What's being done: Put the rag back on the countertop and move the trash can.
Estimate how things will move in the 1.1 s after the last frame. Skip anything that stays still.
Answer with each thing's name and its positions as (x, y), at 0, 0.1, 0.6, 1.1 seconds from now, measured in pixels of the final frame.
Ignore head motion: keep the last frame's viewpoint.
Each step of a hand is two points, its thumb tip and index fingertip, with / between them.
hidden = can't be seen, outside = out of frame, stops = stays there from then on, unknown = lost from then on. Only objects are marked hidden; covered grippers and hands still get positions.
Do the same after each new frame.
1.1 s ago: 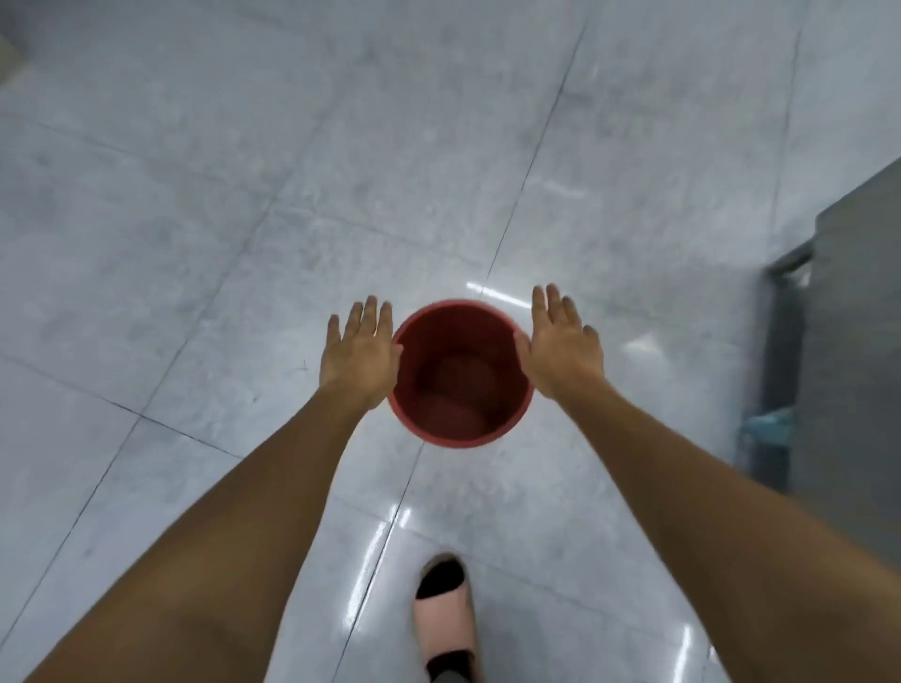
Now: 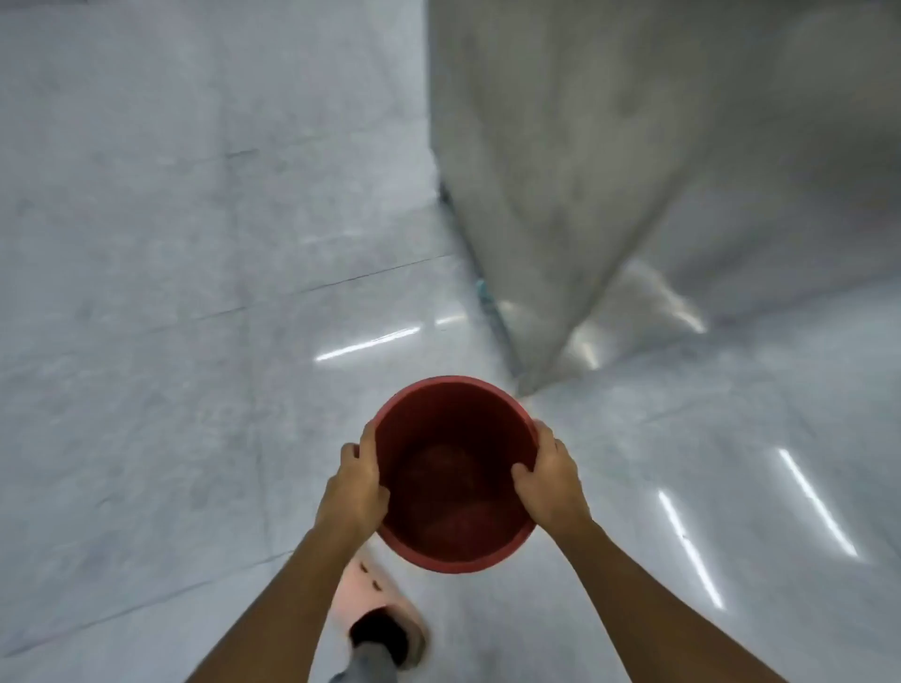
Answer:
red plastic trash can: (455, 473) (554, 493) (825, 427) (792, 394)
left hand: (378, 481)/(375, 412) (468, 492)/(464, 422) (737, 413)/(738, 385) (741, 381)/(731, 361)
right hand: (519, 469)/(529, 422) (623, 489)/(627, 453) (888, 436)/(886, 428) (840, 411)/(831, 415)

